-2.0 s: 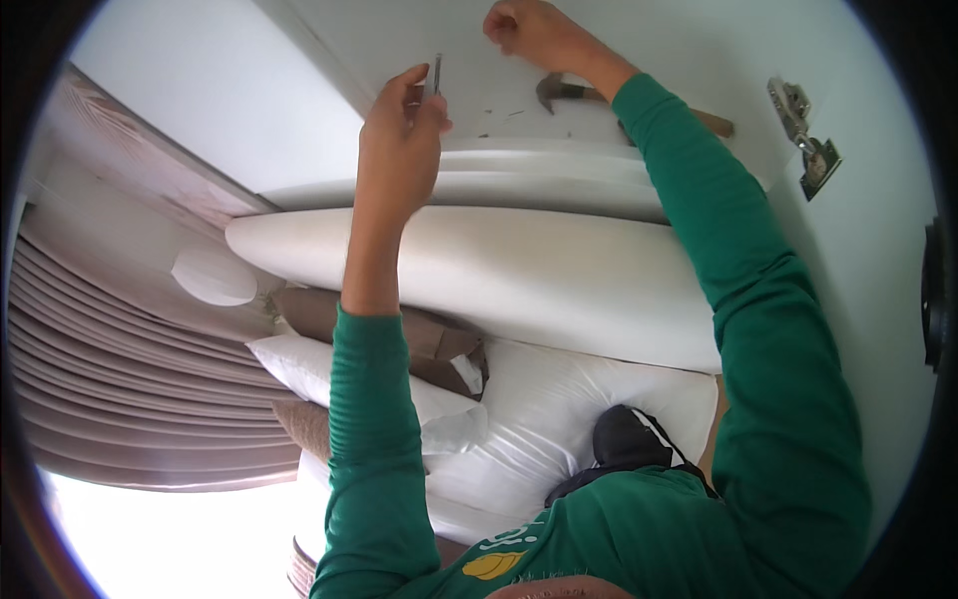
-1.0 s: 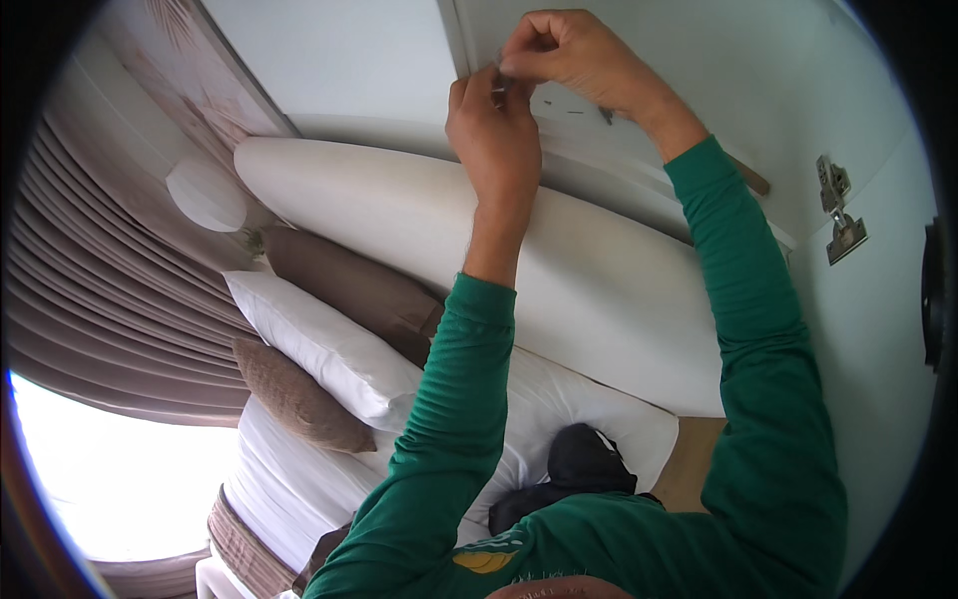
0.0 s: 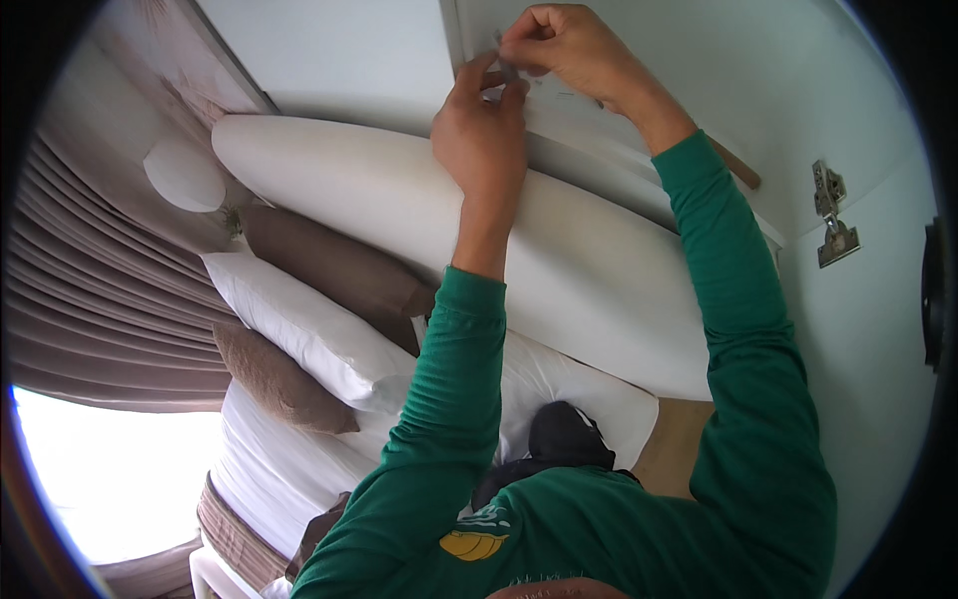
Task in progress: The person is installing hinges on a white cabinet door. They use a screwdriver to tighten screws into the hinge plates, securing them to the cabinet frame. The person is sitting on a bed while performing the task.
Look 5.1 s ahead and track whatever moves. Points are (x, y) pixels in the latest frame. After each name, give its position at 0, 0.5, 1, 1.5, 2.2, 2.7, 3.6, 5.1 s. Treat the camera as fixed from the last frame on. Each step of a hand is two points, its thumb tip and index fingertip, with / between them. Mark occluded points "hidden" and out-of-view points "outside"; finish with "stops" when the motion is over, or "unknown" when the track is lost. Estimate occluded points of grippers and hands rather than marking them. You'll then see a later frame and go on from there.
gray plastic cabinet fitting: (507, 69) (492, 64) (488, 72) (485, 80) (487, 83) (488, 85) hidden (586, 99)
left hand: (523, 86)/(499, 71) (512, 79)/(496, 68) (488, 93)/(483, 80) (468, 106)/(473, 76) (481, 79)/(487, 67) (477, 92)/(482, 74) (479, 99)/(482, 88) (582, 77)/(559, 77)
right hand: (512, 45)/(517, 49) (507, 55)/(506, 55) (502, 71)/(505, 72) (499, 76)/(502, 74) (496, 74)/(501, 70) (500, 84)/(504, 78) (550, 73)/(551, 71) (607, 30)/(606, 30)

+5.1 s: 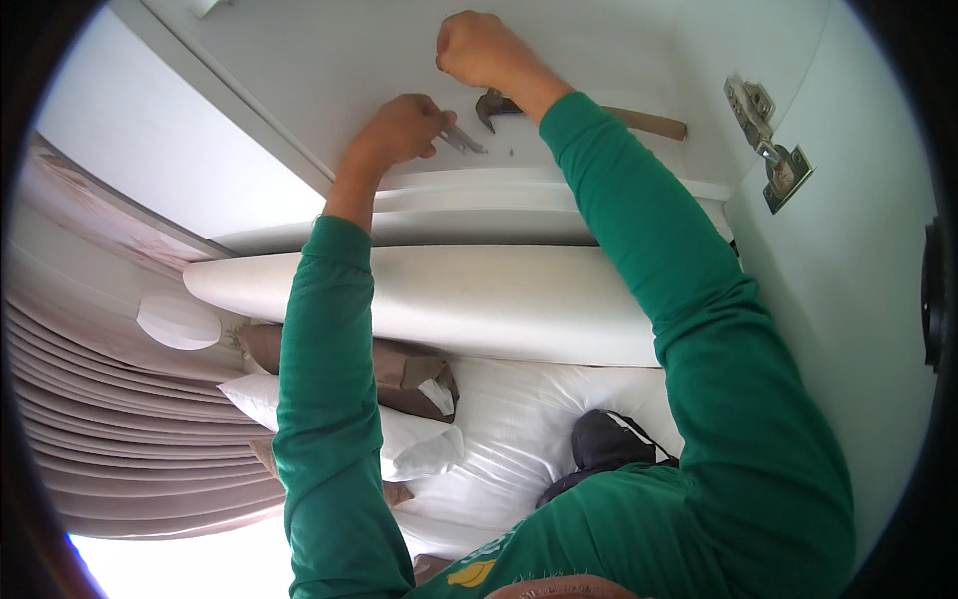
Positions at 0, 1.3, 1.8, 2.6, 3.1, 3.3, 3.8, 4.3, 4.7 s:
gray plastic cabinet fitting: (463, 141) (491, 146) stops
gray plastic cabinet fitting: hidden (378, 77) (381, 86) (383, 85) (370, 91) (366, 98) (372, 111) (362, 122) (363, 125)
left hand: (453, 117)/(436, 127) (375, 90)/(383, 84) (365, 97)/(375, 76) (378, 95)/(386, 84) (379, 87)/(382, 94) (380, 99)/(371, 104) (383, 125)/(369, 122) (386, 130)/(369, 124) (391, 129)/(372, 128)
right hand: (455, 57)/(457, 58) (384, 60)/(387, 57) (383, 65)/(386, 62) (377, 68)/(379, 71) (375, 71)/(380, 70) (362, 88)/(367, 89) (368, 108)/(376, 101) stops

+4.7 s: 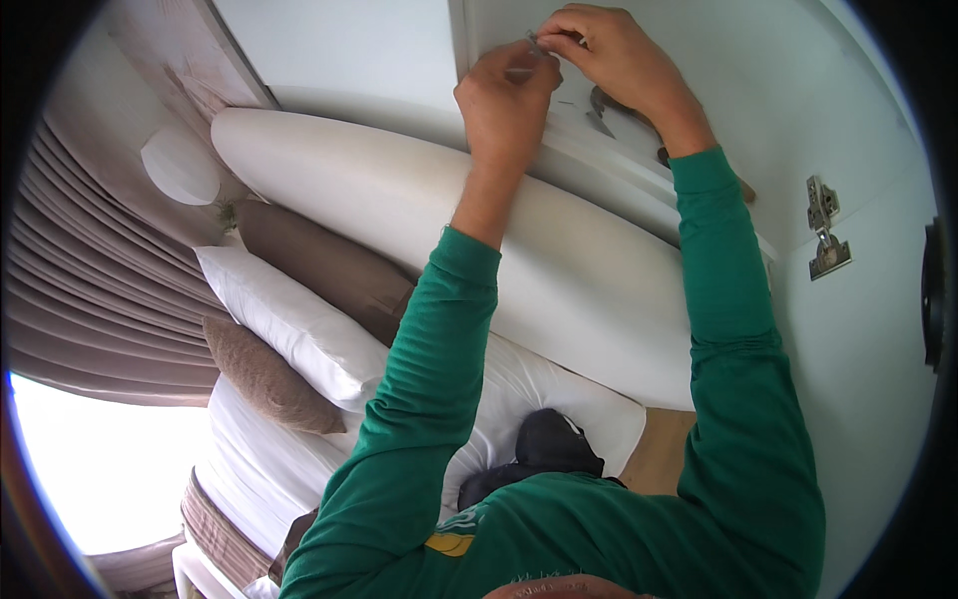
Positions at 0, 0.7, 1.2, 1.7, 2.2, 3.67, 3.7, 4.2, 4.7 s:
gray plastic cabinet fitting: (536, 46) (508, 66) (489, 80) (489, 86) (491, 83) hidden hidden hidden hidden
left hand: (559, 64)/(533, 54) (516, 89)/(504, 82) (502, 95)/(490, 94) (502, 104)/(494, 99) (497, 107)/(496, 99) (493, 91)/(493, 78) stops
right hand: (554, 39)/(558, 40) (523, 70)/(529, 69) (504, 82)/(504, 79) (504, 86)/(507, 86) (501, 82)/(503, 82) (500, 77)/(513, 84) (500, 76)/(512, 83) (497, 75)/(514, 79) (505, 72)/(517, 80)

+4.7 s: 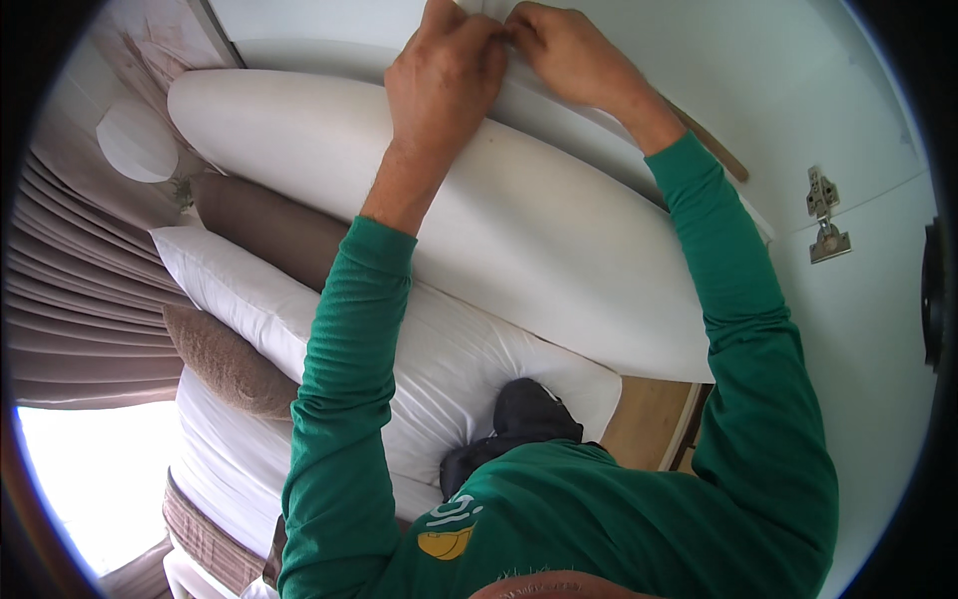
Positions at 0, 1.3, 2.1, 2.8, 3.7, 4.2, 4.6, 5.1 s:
left hand: (502, 41)/(503, 29) (502, 42)/(500, 37) (504, 49)/(500, 44) (505, 45)/(495, 45) (490, 48)/(485, 43) (492, 50)/(496, 32) stops
right hand: (519, 25)/(528, 36) (518, 32)/(531, 41) (520, 36)/(529, 44) (527, 33)/(529, 45) (499, 36)/(500, 53) (501, 31)/(496, 45) (505, 37)/(501, 53) (494, 36)/(490, 52)

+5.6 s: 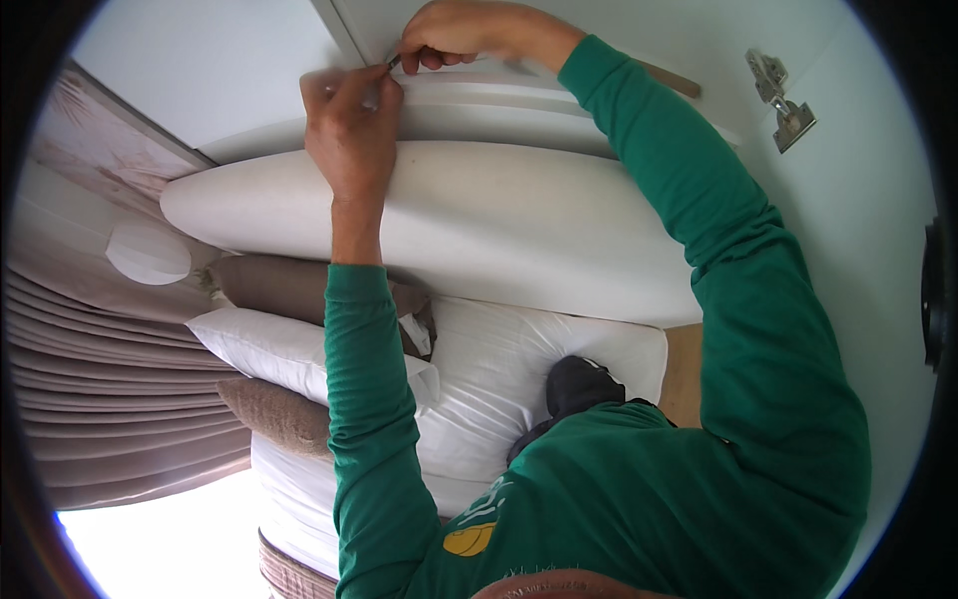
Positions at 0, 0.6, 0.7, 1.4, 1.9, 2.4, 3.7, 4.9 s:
gray plastic cabinet fitting: (391, 64) (386, 65) (388, 63) (397, 45) (395, 49) (394, 47) (401, 49) (401, 54)
black and yellow screwdriver: hidden hidden hidden (596, 80) (596, 80) (632, 83) (509, 63) (512, 79)
right hand: (405, 56)/(413, 76) (390, 51)/(410, 68) (390, 51)/(411, 67) (454, 18)/(468, 38) (580, 79)/(594, 68) (633, 85)/(627, 77) (541, 65)/(518, 46) (537, 85)/(552, 77)

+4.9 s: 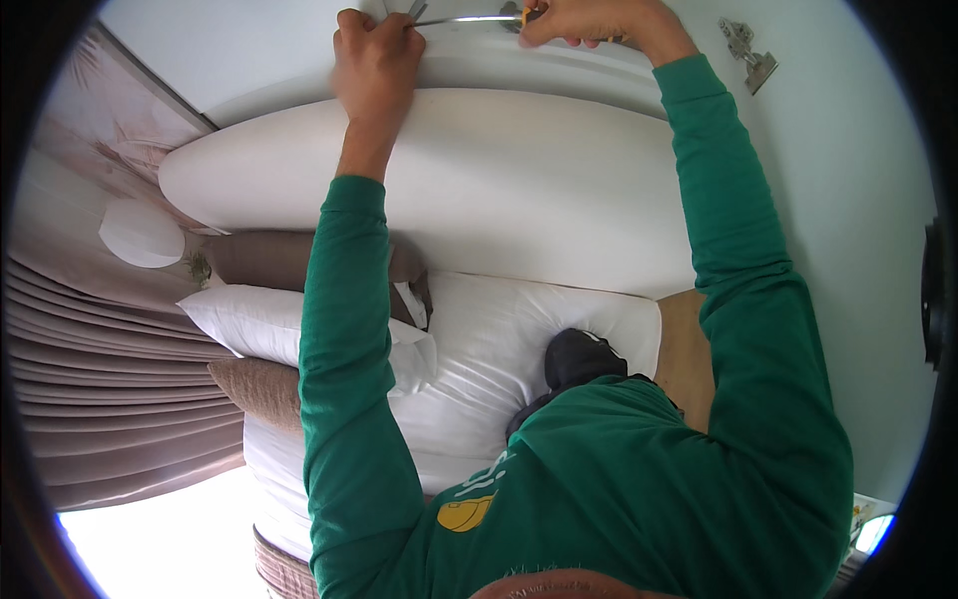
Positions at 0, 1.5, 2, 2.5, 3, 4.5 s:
black and yellow screwdriver: (521, 16) hidden (527, 28) (533, 35) (542, 30) (479, 14)
right hand: (540, 30)/(552, 26) (560, 35)/(569, 31) (569, 32)/(566, 35) (552, 38)/(569, 40) (564, 25)/(567, 26) (550, 19)/(556, 4)

